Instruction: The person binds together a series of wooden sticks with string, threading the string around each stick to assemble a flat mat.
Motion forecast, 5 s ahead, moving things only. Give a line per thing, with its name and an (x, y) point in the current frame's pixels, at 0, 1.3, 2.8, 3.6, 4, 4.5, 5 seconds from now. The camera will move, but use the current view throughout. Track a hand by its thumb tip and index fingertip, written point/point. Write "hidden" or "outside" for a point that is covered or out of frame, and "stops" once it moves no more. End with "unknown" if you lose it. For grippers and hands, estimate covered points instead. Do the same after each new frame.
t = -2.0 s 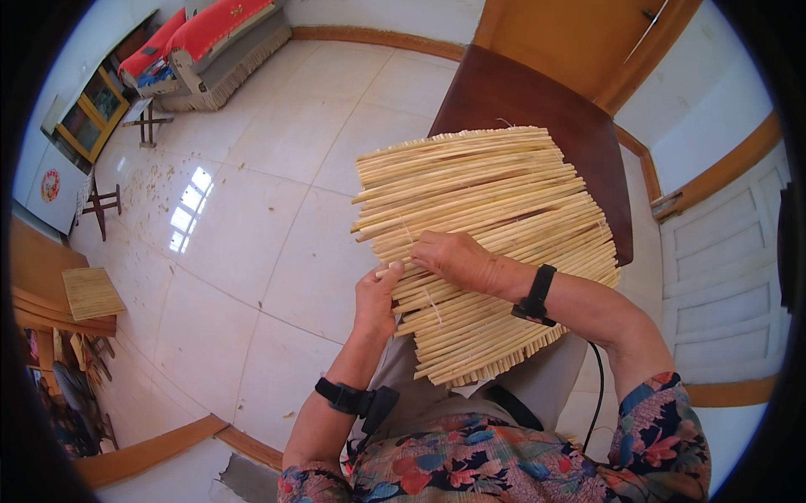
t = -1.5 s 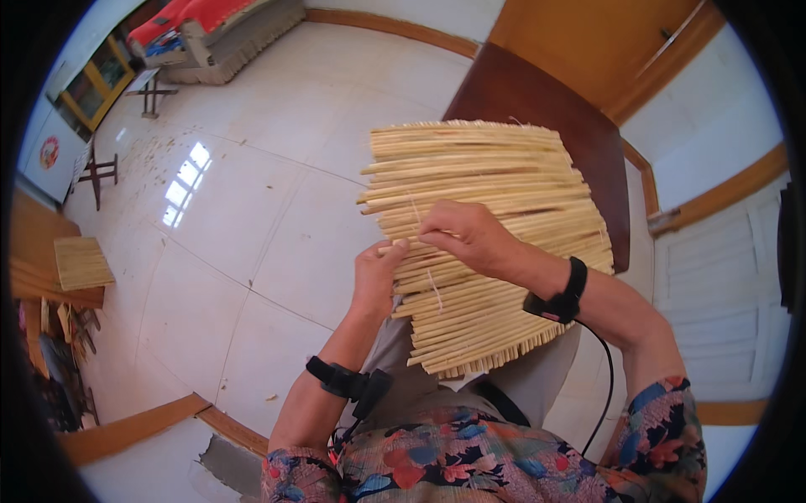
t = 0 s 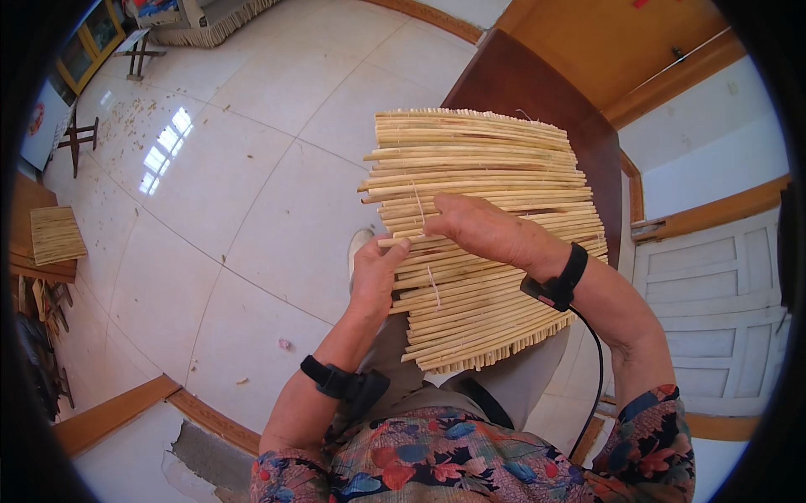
wooden stick mat: (485, 233) (481, 234) (483, 230) (484, 227) (484, 227) (483, 222) (669, 291)
left hand: (405, 238)/(408, 234) (407, 240)/(411, 235) (409, 240)/(411, 234) (410, 239)/(412, 234) (411, 238)/(412, 235) (421, 237)/(416, 233) (477, 405)/(509, 386)
right hand: (435, 226)/(433, 226) (431, 220)/(437, 222) (441, 225)/(434, 222) (438, 220)/(436, 216) (439, 224)/(433, 220) (453, 232)/(457, 225) (559, 399)/(554, 375)

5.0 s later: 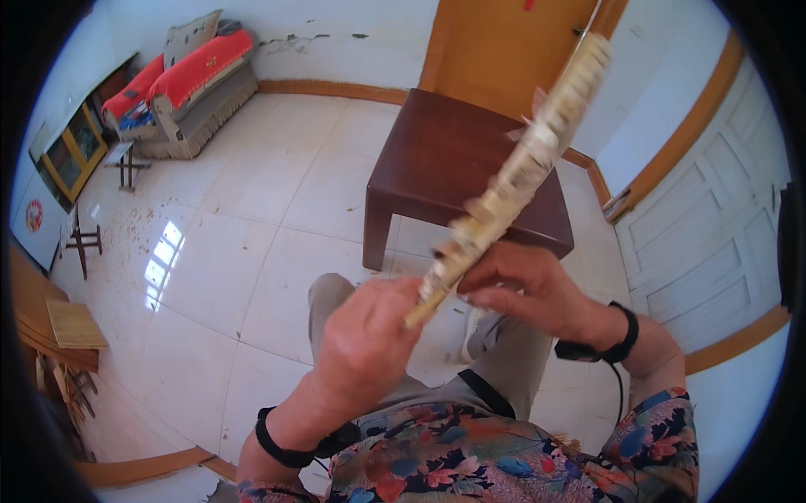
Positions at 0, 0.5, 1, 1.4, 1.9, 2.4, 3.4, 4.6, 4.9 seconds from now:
wooden stick mat: (510, 189) (510, 326) (520, 314) (521, 311) (506, 317) (493, 313) (487, 314) stops
left hand: (409, 314)/(409, 279) (457, 379)/(471, 361) (470, 353)/(483, 337) (475, 349)/(489, 332) (476, 357)/(490, 334) (467, 345)/(479, 323) (457, 351)/(462, 326) stops
right hand: (475, 299)/(466, 286) (476, 378)/(478, 365) (487, 358)/(487, 345) (495, 356)/(489, 338) (486, 358)/(486, 349) (479, 350)/(476, 347) (480, 365)/(478, 365) (483, 353)/(481, 358) (481, 355)/(479, 359)

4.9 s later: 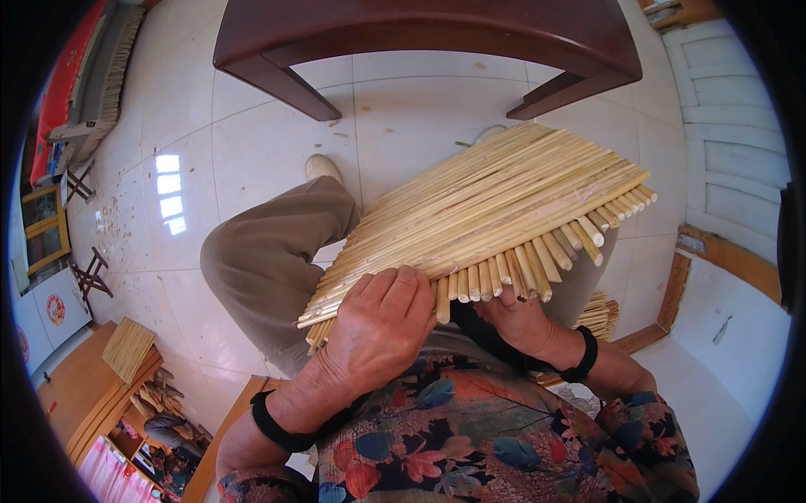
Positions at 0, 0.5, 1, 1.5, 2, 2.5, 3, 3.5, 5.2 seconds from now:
wooden stick mat: (479, 216) (477, 219) (478, 219) (482, 217) (480, 220) (479, 221) (479, 218) (477, 219) (462, 218)
left hand: (425, 313)/(422, 280) (423, 318)/(421, 281) (425, 315)/(423, 279) (420, 319)/(426, 280) (414, 323)/(424, 283) (412, 326)/(424, 284) (418, 322)/(424, 282) (425, 309)/(428, 274) (399, 268)/(399, 265)
right hand: (475, 291)/(473, 294) (470, 299)/(468, 296) (475, 294)/(477, 297) (473, 302)/(472, 297) (474, 298)/(468, 288) (473, 295)/(465, 286) (462, 291)/(453, 291) (466, 272)/(458, 280) (506, 274)/(500, 266)

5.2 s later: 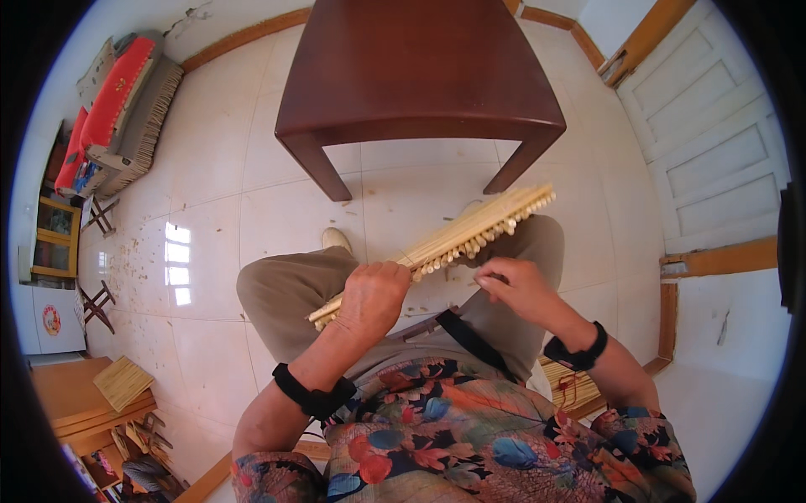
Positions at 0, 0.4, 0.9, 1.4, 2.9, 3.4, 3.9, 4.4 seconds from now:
wooden stick mat: (441, 245) (399, 266) (362, 270) (367, 271) (302, 325) (202, 226) (430, 92) (441, 114)
left hand: (397, 286)/(397, 281) (359, 288)/(363, 282) (358, 309)/(358, 299) (357, 318)/(364, 299) (212, 358)/(212, 349) (130, 415)/(116, 398) (302, 199)/(306, 175) (377, 216)/(374, 194)
right hand: (476, 279)/(473, 278) (445, 259)/(446, 259) (377, 293)/(385, 292) (344, 198)/(355, 207) (460, 269)/(461, 269) (420, 175)/(385, 163) (539, 153)/(531, 137) (534, 178)/(529, 169)

